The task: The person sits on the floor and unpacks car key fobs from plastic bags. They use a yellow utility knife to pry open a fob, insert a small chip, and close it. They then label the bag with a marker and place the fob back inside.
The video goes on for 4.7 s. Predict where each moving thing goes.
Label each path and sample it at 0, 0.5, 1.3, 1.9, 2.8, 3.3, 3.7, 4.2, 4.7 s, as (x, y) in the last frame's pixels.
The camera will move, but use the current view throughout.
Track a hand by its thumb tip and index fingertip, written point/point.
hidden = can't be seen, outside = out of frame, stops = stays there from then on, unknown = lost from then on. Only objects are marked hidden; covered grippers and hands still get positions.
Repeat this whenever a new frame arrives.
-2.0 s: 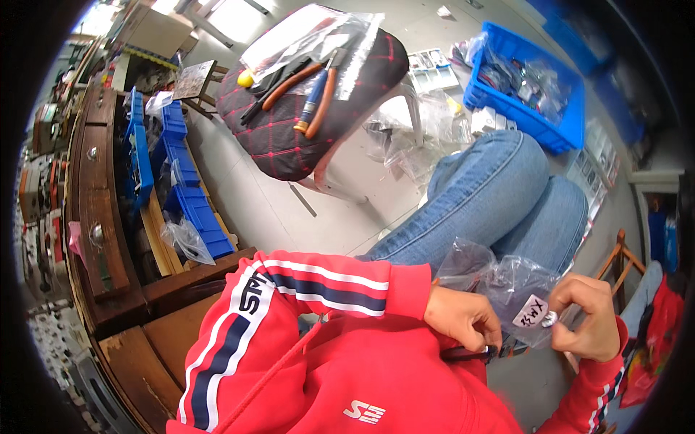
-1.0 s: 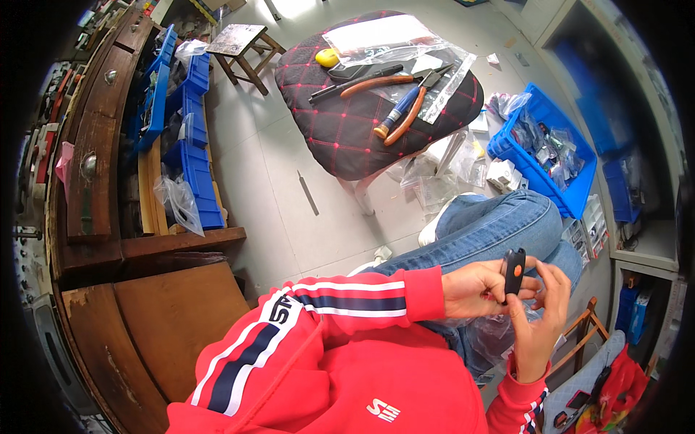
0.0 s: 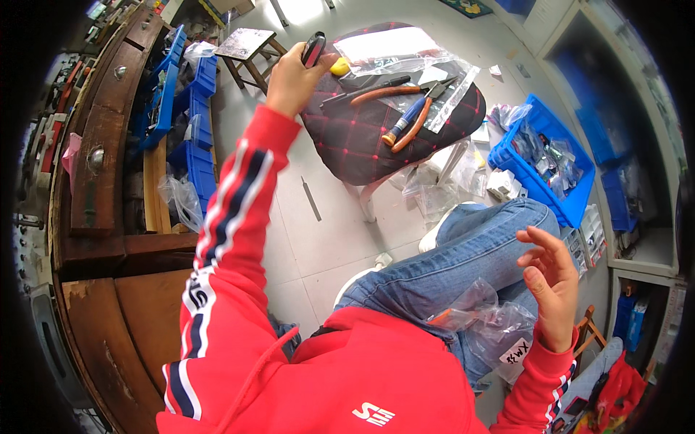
black car key fob: (314, 49) (308, 52) (263, 69) (519, 307) (499, 330) (492, 329) (458, 354) (438, 356) (432, 356)
yellow pry knife: (340, 67) (327, 61) (295, 61) (530, 347) (543, 347) (518, 371) (471, 379) (456, 380) (450, 380)
left hand: (333, 55)/(317, 57) (327, 65)/(318, 65) (290, 81)/(282, 66) (519, 337)/(527, 299) (498, 339)/(512, 318) (483, 329)/(499, 316) (451, 351)/(460, 339) (431, 353)/(437, 342) (425, 356)/(431, 344)
right hand: (526, 270)/(529, 230) (534, 280)/(536, 251) (523, 292)/(519, 267) (545, 348)/(540, 335) (536, 348)/(547, 324) (514, 363)/(522, 354) (466, 373)/(473, 371) (449, 374)/(456, 371) (446, 377)/(456, 375)

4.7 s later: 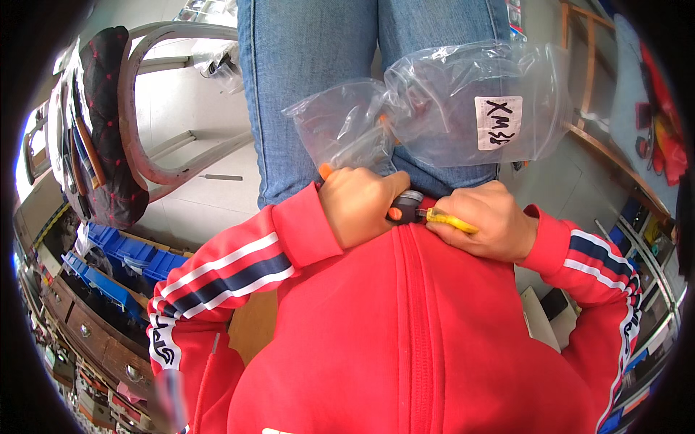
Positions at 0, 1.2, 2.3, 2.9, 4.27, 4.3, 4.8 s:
black car key fob: (405, 206) (421, 127) (414, 112) (415, 116) (408, 87) (405, 87) (422, 82)
yellow pry knife: (451, 220) (484, 74) hidden (484, 59) (483, 62) (489, 60) (498, 60)
black fob back cover: hidden (366, 69) (349, 45) (335, 47) hidden hidden hidden
left hand: (397, 214)/(389, 196) (372, 117)/(427, 91) (364, 70)/(433, 99) (352, 91)/(429, 82) (429, 139)/(378, 74) (434, 142)/(381, 73) (432, 128)/(410, 66)
right hand: (437, 226)/(446, 214) (454, 171)/(436, 48) unknown

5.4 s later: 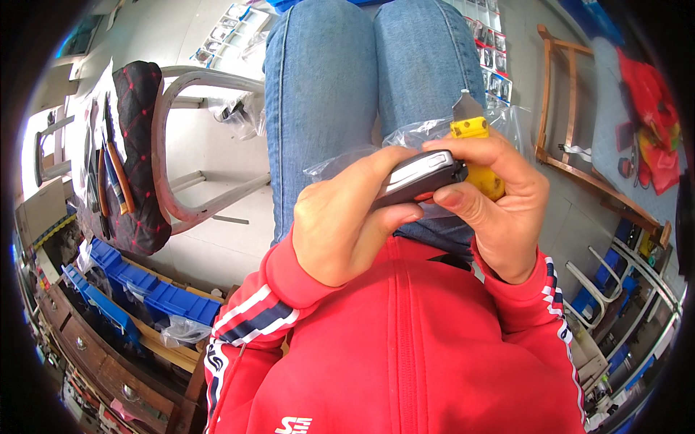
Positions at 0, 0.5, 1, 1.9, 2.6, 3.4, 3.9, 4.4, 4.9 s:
black car key fob: (419, 177) (421, 157) (300, 97) (408, 197) (426, 208) (347, 90) (349, 123) (385, 170) (390, 156)
yellow pry knife: (478, 157) (473, 149) (407, 68) (387, 56) stops
small silver metal fob end cap: hidden hidden hidden hidden hidden (365, 163) (468, 145) (436, 178) (432, 158)
left hand: (411, 214)/(407, 157) (419, 196)/(397, 134) (264, 117)/(292, 89) (398, 236)/(400, 151) (412, 249)/(411, 165) (286, 97)/(378, 61) (370, 152)/(347, 102) (387, 158)/(398, 115) (380, 154)/(400, 95)
right hand: (430, 192)/(433, 152) (466, 162)/(453, 125) (404, 79)/(383, 34) (407, 234)/(415, 194) (432, 240)/(437, 202) (367, 177)/(375, 144) (455, 168)/(462, 120) (418, 214)/(436, 149) (431, 189)/(433, 131)

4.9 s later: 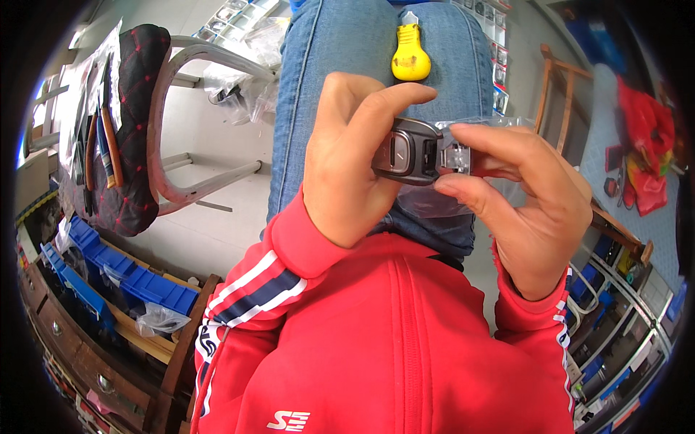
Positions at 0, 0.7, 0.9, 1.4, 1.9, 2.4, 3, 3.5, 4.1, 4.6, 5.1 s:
black car key fob: (407, 151) (411, 143) (412, 143) (417, 142) (419, 140) (428, 154) (360, 141) (264, 117) (105, 216) (92, 229) (83, 109)
yellow pry knife: (409, 54) (409, 54) (409, 54) (409, 54) (409, 54) (409, 54) (409, 54) (412, 52) (108, 166) (103, 188) (102, 192)
small silver metal fob end cap: (455, 156) (456, 138) (454, 142) (456, 143) (456, 140) (452, 162) (362, 139) (266, 109) (99, 211) (87, 226) hidden
small clear zip bag: hidden hidden hidden hidden hidden hidden hidden hidden (75, 129) (75, 129) (87, 99)
left hand: (394, 149)/(430, 93) (395, 155)/(424, 105) (394, 154)/(429, 107) (404, 159)/(425, 110) (397, 153)/(419, 108) (407, 166)/(432, 118) (393, 141)/(389, 104) (291, 103)/(293, 111) (108, 191)/(101, 189) (92, 202)/(84, 205) (90, 116)/(75, 113)
right hand: (448, 186)/(461, 131) (446, 161)/(474, 122) (446, 170)/(469, 127) (462, 169)/(458, 124) (460, 157)/(456, 127) (460, 161)/(430, 129) (482, 137)/(476, 96) (421, 63)/(408, 30) (135, 161)/(104, 153) (131, 200)/(105, 191) (109, 73)/(102, 68)

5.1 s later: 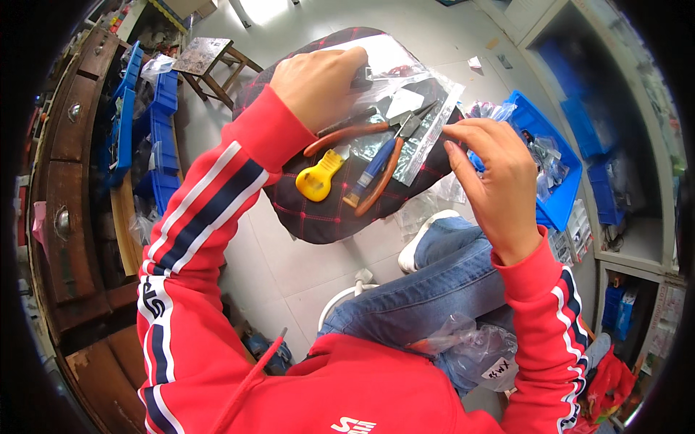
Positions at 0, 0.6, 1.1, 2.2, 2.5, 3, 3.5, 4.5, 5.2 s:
black car key fob: (359, 74) (328, 60) (336, 61) (502, 315) (542, 313) (524, 249) (544, 248) (559, 266) (450, 295)
small silver metal fob end cap: hidden hidden hidden (526, 297) hidden hidden hidden hidden (456, 292)
small clear zip bag: (375, 78) (381, 63) (373, 67) (553, 344) (558, 317) (550, 250) (568, 251) (572, 288) (475, 309)
left hand: (356, 90)/(351, 64) (336, 64)/(339, 45) (344, 69)/(346, 49) (529, 310)/(519, 302) (549, 318)/(549, 310) (542, 257)/(538, 231) (560, 255)/(555, 231) (563, 290)/(567, 260) (466, 311)/(466, 302)
right hand: (454, 146)/(455, 132) (349, 93)/(349, 89) (350, 86)/(355, 91) (529, 380)/(544, 379) (568, 385)/(578, 383) (549, 398)/(542, 411) (549, 404)/(542, 415) (585, 354)/(595, 343) (543, 342)/(547, 341)

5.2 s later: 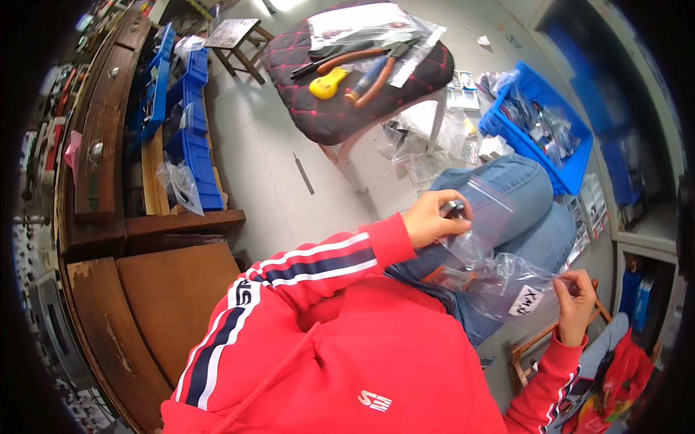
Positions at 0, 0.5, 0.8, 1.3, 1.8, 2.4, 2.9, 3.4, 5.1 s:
black car key fob: (452, 208) (284, 87) (299, 67) (307, 148) (507, 181) (486, 197) hidden hidden hidden
small silver metal fob end cap: (457, 205) (285, 82) (302, 63) (305, 145) (514, 178) hidden hidden hidden hidden
small clear zip bag: (478, 220) (313, 82) (325, 80) (375, 168) (532, 198) stops
black marker pen: (326, 61) (326, 61) (326, 61) (454, 181) (538, 311) (542, 283) (530, 294) (566, 242) (542, 258)
black marker cap: hidden hidden hidden hidden hidden (532, 242) (509, 259) (510, 242) (504, 238)
left hand: (469, 224)/(469, 218) (310, 87)/(303, 82) (304, 75)/(300, 60) (338, 167)/(338, 147) (519, 198)/(515, 185) (504, 207)/(493, 214) (489, 270)/(499, 251) (497, 240)/(506, 224) (492, 237)/(502, 221)
right hand: (557, 283)/(562, 281) (464, 139)/(457, 111) (469, 149)/(465, 124) (437, 264)/(447, 216) (557, 267)/(563, 253) (558, 270)/(550, 250) (540, 264)/(537, 271) (569, 233)/(567, 215) (537, 219)/(546, 222)

